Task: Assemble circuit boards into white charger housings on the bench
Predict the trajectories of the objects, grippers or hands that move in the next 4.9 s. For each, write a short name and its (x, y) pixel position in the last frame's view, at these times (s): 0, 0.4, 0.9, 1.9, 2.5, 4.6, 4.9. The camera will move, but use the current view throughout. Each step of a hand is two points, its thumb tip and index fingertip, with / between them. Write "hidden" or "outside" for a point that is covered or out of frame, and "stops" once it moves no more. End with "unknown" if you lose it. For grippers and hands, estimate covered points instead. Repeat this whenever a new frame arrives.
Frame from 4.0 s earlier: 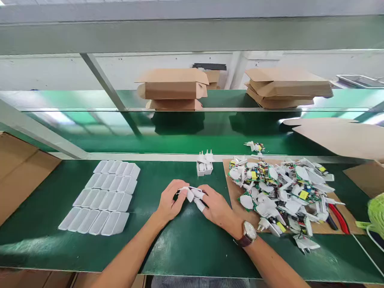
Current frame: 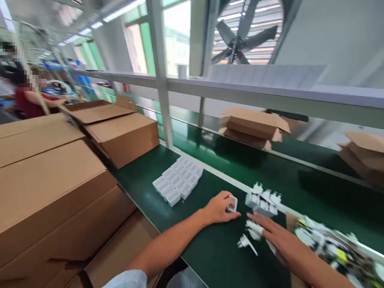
white charger housing: (232, 204) (234, 207) (234, 208) (236, 213) (236, 215) (247, 221) (251, 220)
circuit board with white plug cap: hidden (250, 220) (248, 221) (257, 221) (254, 220) (243, 214) (250, 211)
left hand: (241, 219)/(234, 210) (239, 217)/(235, 212) (235, 218)/(240, 197) (241, 221)/(245, 205) (239, 219)/(246, 207) (247, 230)/(243, 196) (246, 228)/(244, 197)

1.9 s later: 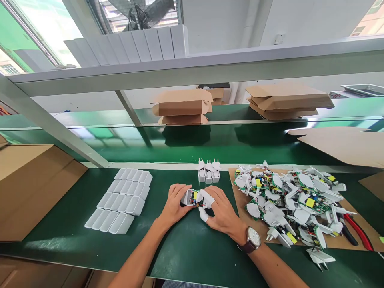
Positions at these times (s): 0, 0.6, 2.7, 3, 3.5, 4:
white charger housing: (188, 198) (189, 199) (195, 201) (198, 198) stops
circuit board with white plug cap: (199, 198) (197, 199) (191, 197) (194, 191) (193, 196) (193, 195)
left hand: (194, 202)/(192, 187) (193, 201)/(193, 187) (195, 210)/(185, 181) (194, 209)/(185, 182) (191, 199)/(190, 196) (191, 199)/(190, 196)
right hand: (206, 205)/(199, 190) (205, 206)/(197, 191) (207, 206)/(197, 204) (207, 203)/(197, 201) (201, 204)/(196, 194) (200, 205)/(195, 197)

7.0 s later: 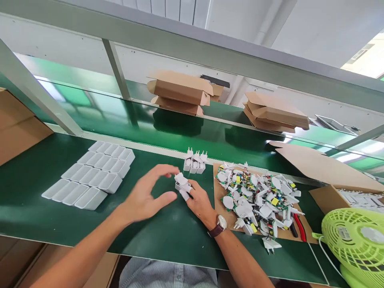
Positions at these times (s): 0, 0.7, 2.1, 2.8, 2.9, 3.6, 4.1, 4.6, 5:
white charger housing: (182, 186) (181, 184) (182, 187) (169, 174) (171, 166) (181, 164) stops
circuit board with white plug cap: (181, 180) (181, 179) hidden (170, 169) (172, 162) (181, 158) stops
white charger housing: (95, 200) (95, 200) (95, 200) (95, 200) (95, 200) (92, 197) (141, 195) (173, 180) (171, 176)
circuit board with white plug cap: hidden hidden hidden hidden hidden hidden hidden (214, 192) (191, 192)
left hand: (173, 192)/(171, 169) (182, 208)/(179, 170) (184, 196)/(177, 173) (173, 178)/(170, 161) (175, 170)/(171, 153) (108, 185)/(99, 183) (147, 194)/(144, 196) (180, 184)/(178, 179) (178, 179)/(176, 177)
right hand: (183, 190)/(178, 184) (186, 191)/(179, 185) (186, 183)/(177, 188) (202, 176)/(204, 165) (202, 175)/(206, 164) (193, 188)/(195, 174) (235, 182)/(229, 176) (220, 197)/(212, 183) (195, 199)/(195, 194)

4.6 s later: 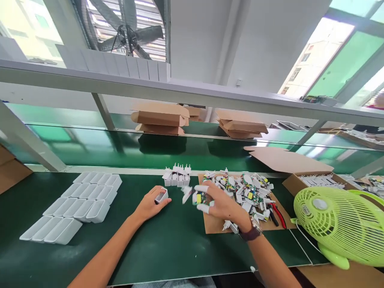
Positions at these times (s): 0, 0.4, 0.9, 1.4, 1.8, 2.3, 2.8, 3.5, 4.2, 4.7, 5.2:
white charger housing: (161, 197) (159, 193) (162, 197) (162, 198) (163, 197) (166, 200) (164, 203) (165, 207) stops
circuit board with white plug cap: (197, 197) (179, 205) (177, 209) (176, 208) (176, 209) (174, 214) (175, 200) (172, 203) stops
left hand: (168, 198)/(166, 195) (165, 193)/(164, 193) (161, 192)/(166, 193) (161, 196)/(165, 192) (166, 206)/(164, 191) (161, 209)/(161, 183) (168, 208)/(161, 185) (164, 209)/(168, 191) (165, 209)/(170, 192) stops
right hand: (203, 201)/(194, 189) (184, 211)/(183, 206) (185, 216)/(179, 209) (186, 217)/(178, 209) (185, 213)/(177, 205) (185, 218)/(174, 211) (183, 204)/(179, 194) (178, 210)/(173, 197) (181, 210)/(174, 197) stops

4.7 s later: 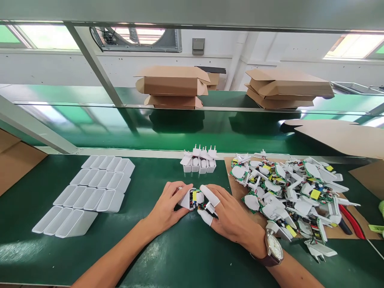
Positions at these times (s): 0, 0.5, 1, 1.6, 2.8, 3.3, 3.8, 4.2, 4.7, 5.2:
white charger housing: (187, 199) (187, 200) (188, 203) (188, 202) (192, 205) (181, 201) (184, 197) (191, 197) stops
circuit board with white plug cap: (197, 198) (197, 199) (195, 202) (198, 201) (202, 203) (185, 197) (183, 190) (188, 192) (185, 194) (183, 195)
left hand: (188, 202)/(193, 184) (189, 204)/(194, 184) (195, 212)/(193, 186) (190, 205)/(193, 187) (198, 218)/(200, 192) (183, 205)/(182, 181) (184, 200)/(180, 181) (187, 208)/(178, 175) (182, 200)/(186, 190) (181, 198)/(183, 192)

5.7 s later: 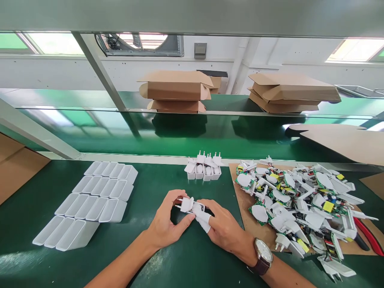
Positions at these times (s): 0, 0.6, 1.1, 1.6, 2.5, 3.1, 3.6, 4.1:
white charger housing: (197, 210) (194, 212) (197, 213) (197, 205) (199, 213) (198, 211) (172, 178) (182, 170)
circuit board with white plug cap: (188, 205) (199, 192) (197, 196) (194, 200) hidden hidden (171, 174) (182, 163)
left hand: (189, 213)/(186, 195) (199, 226)/(187, 189) (199, 225)/(190, 196) (203, 236)/(183, 188) (197, 221)/(185, 195) (198, 221)/(188, 193) (177, 183)/(167, 166) (190, 174)/(176, 157)
right hand: (208, 217)/(196, 215) (203, 211)/(194, 202) (200, 208)/(191, 205) (204, 211)/(196, 204) (204, 205)/(193, 204) (204, 205)/(193, 201) (207, 215)/(199, 202) (212, 182)/(214, 171)

